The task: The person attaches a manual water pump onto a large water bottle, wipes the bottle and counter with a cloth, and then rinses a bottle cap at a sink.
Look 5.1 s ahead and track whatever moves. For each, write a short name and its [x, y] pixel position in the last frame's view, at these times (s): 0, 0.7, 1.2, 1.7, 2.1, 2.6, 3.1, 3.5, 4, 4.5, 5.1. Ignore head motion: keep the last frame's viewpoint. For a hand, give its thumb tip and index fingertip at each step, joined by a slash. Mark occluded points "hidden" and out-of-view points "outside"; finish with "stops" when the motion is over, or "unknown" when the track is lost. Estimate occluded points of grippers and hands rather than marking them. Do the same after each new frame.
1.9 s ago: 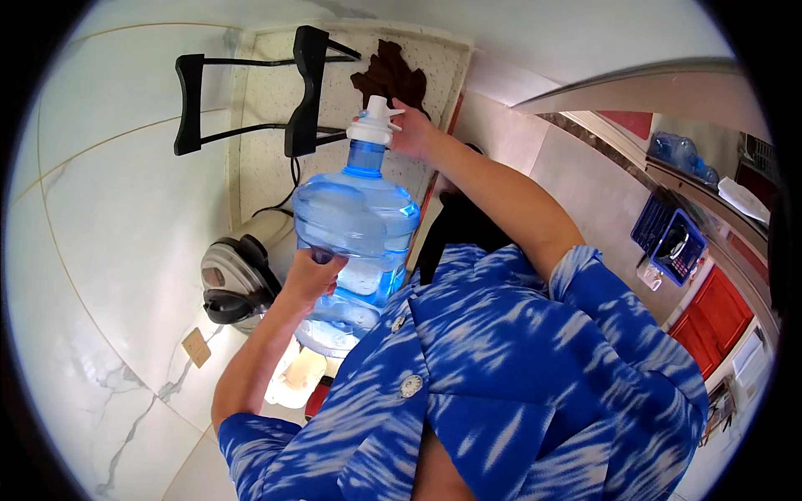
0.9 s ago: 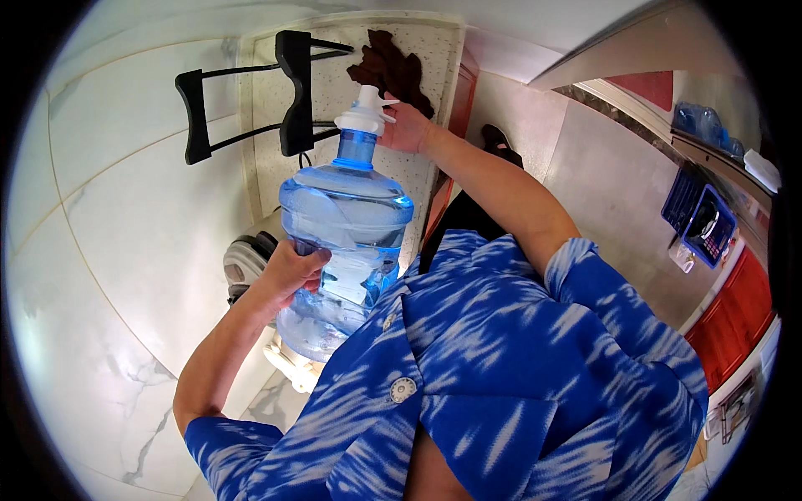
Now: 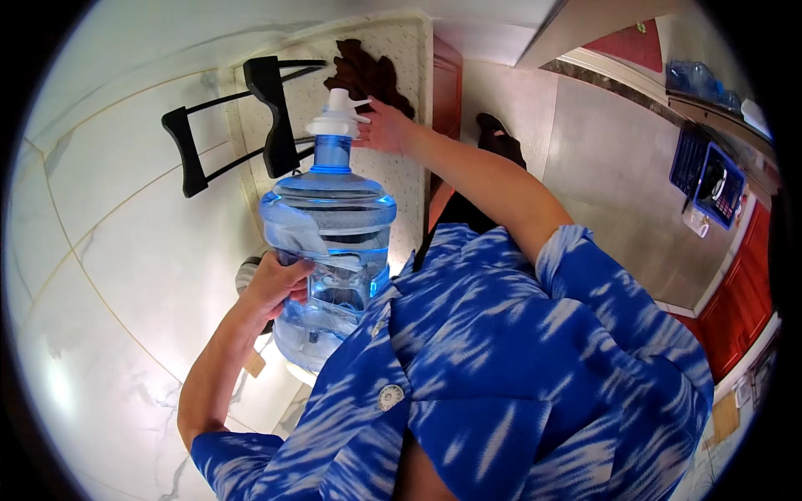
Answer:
large blue water bottle with white spout: [330, 250] [321, 247] [243, 246] [180, 207] [183, 190] [189, 175] [201, 166] [185, 153] [181, 157] [150, 214] [153, 231]
black metal bottle stand: [236, 127] [236, 127] [236, 127] [236, 127] [236, 127] [236, 127] [236, 127] [236, 127] [236, 127] [236, 127] [292, 149]
left hand: [316, 261]/[304, 271] [303, 285]/[299, 276] [225, 279]/[216, 270] [157, 230]/[147, 225] [157, 217]/[147, 193] [154, 190]/[153, 162] [164, 174]/[168, 140] [174, 171]/[175, 149] [179, 160]/[177, 142] [160, 159]/[140, 135] [182, 206]/[177, 198]
right hand: [369, 93]/[345, 119] [396, 178]/[375, 186] [327, 208]/[323, 217] [256, 159]/[232, 168] [253, 149]/[231, 161] [253, 151]/[229, 159] [277, 165]/[260, 172] [253, 174]/[232, 205] [274, 173]/[273, 200] [237, 54]/[259, 50] [181, 159]/[180, 108]

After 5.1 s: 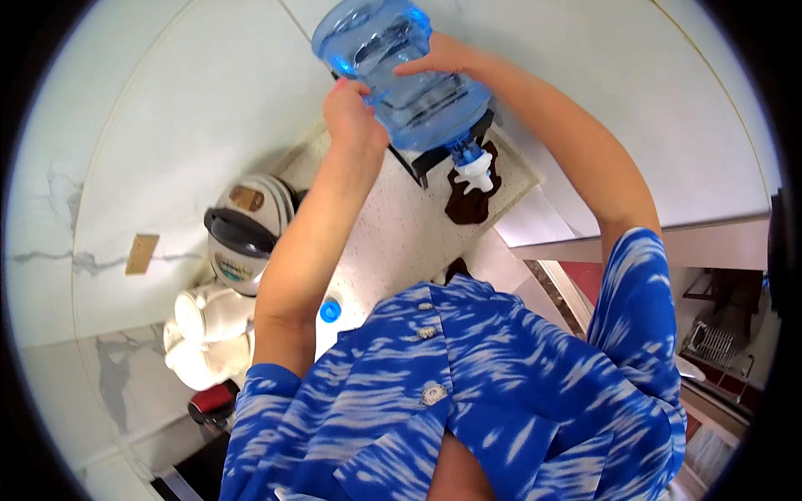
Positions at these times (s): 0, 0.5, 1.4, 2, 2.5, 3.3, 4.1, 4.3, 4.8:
large blue water bottle with white spout: [403, 73] [422, 86] [413, 85] [409, 80] [421, 83] stops
black metal bottle stand: [420, 160] [417, 151] [419, 153] [417, 155] [409, 162] [414, 136] stops
brown cloth: [471, 195] [471, 195] [471, 195] [471, 195] [471, 195] [462, 192] [454, 221] [488, 193] [422, 253]
left hand: [359, 87]/[345, 76] [436, 174]/[430, 159] [433, 172]/[431, 168] [438, 170]/[436, 165] [437, 175]/[424, 149] [410, 278]/[408, 244] [422, 304]/[421, 281] [427, 297]/[426, 277] [419, 300]/[418, 282]
right hand: [399, 72]/[421, 53] [428, 67]/[437, 64] [441, 65]/[425, 60] [442, 65]/[421, 62] [460, 56]/[454, 41] [467, 196]/[478, 166] [484, 227]/[469, 212] [511, 197]/[502, 179] [438, 254]/[430, 240]

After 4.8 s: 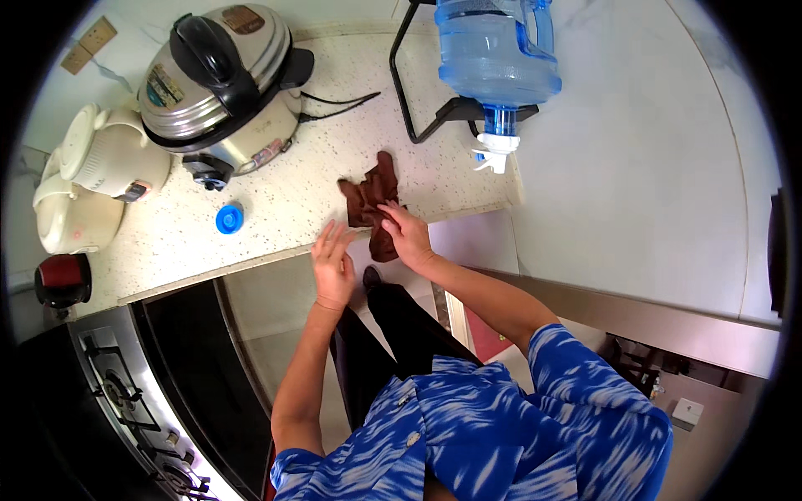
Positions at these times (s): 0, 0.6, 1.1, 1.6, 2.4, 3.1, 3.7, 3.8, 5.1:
brown cloth: [373, 204] [368, 132] [354, 44] [344, 58] [467, 176] [303, 181] [296, 234] [304, 234] [312, 189]
blue bottle cap: [229, 219] [229, 219] [229, 219] [229, 219] [229, 219] [227, 214] [267, 223] [266, 231] [345, 365]
left hand: [340, 256]/[352, 234] [320, 222]/[302, 187] unknown
right hand: [385, 217]/[385, 198] [351, 163]/[361, 134] [344, 64]/[365, 45] [336, 83]/[349, 61] [461, 190]/[475, 174] [287, 221]/[285, 190] [303, 257]/[284, 248] [315, 254]/[296, 248] [299, 214]/[290, 202]

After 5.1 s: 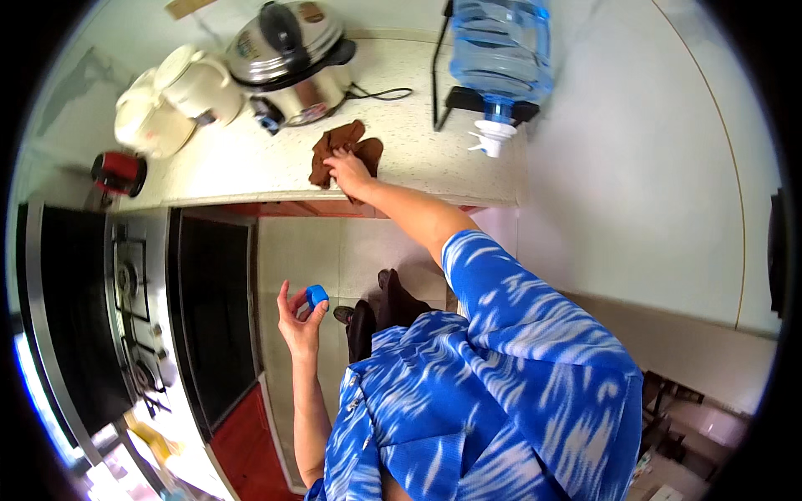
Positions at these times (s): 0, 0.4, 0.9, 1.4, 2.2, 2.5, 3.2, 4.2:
brown cloth: [345, 154] [331, 163] stops
blue bottle cap: [316, 297] [300, 373] [311, 464] [287, 489] outside outside outside [203, 481]
left hand: [326, 304]/[288, 282] [311, 375]/[273, 367] [318, 452]/[288, 457] [293, 479]/[272, 486] outside outside outside [200, 478]/[202, 473]
right hand: [330, 174]/[327, 163] [328, 222]/[316, 196] [330, 341]/[314, 330] [291, 365]/[289, 362] [246, 445]/[248, 443] [231, 466]/[233, 467] outside [211, 491]/[211, 488]

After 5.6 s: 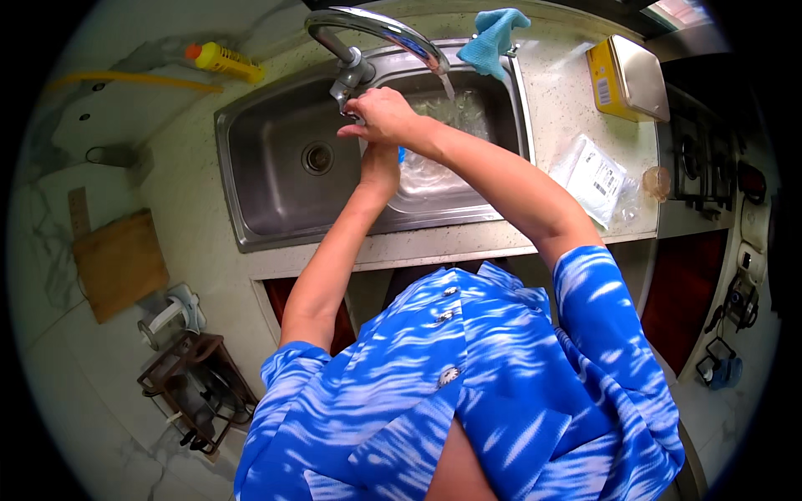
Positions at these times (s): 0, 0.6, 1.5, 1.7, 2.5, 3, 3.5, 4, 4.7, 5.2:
blue bottle cap: [401, 154] [385, 166] [394, 170] [396, 168] [397, 180] [382, 195] [384, 197] [403, 177] [437, 159] [430, 163]
left hand: [397, 155]/[396, 126] [403, 180]/[379, 150] [419, 188]/[395, 148] [421, 186]/[398, 144] [386, 187]/[404, 159] [359, 163]/[408, 204] [362, 162]/[406, 205] [423, 177]/[395, 167] [450, 157]/[428, 149] [439, 168]/[418, 155]
right hand: [345, 128]/[355, 119] [357, 103]/[364, 103] [484, 177]/[482, 182] [486, 185]/[484, 191] [473, 192]/[471, 196] [452, 204]/[450, 205] [449, 207]/[451, 212] [431, 207]/[433, 209] [452, 208]/[452, 212] [452, 206]/[455, 212]

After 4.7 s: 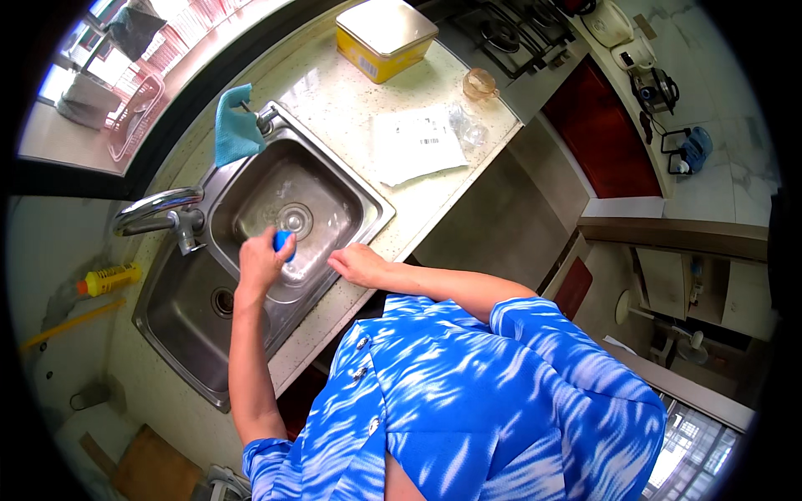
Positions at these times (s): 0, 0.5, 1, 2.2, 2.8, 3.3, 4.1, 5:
blue bottle cap: [283, 240] [288, 244] [296, 242] [288, 254] [306, 254] [313, 241] [459, 197] [525, 357]
left hand: [288, 231]/[274, 237] [297, 243]/[276, 245] [306, 237]/[291, 242] [298, 252]/[280, 250] [310, 232]/[299, 237] [317, 239]/[295, 236] [437, 171]/[461, 192] [508, 326]/[506, 318]
right hand: [331, 263]/[336, 266] [329, 262]/[337, 264] [337, 260]/[343, 263] [339, 261]/[345, 264] [345, 259]/[350, 261] [356, 250]/[362, 254] [462, 230]/[487, 177] [520, 350]/[532, 359]

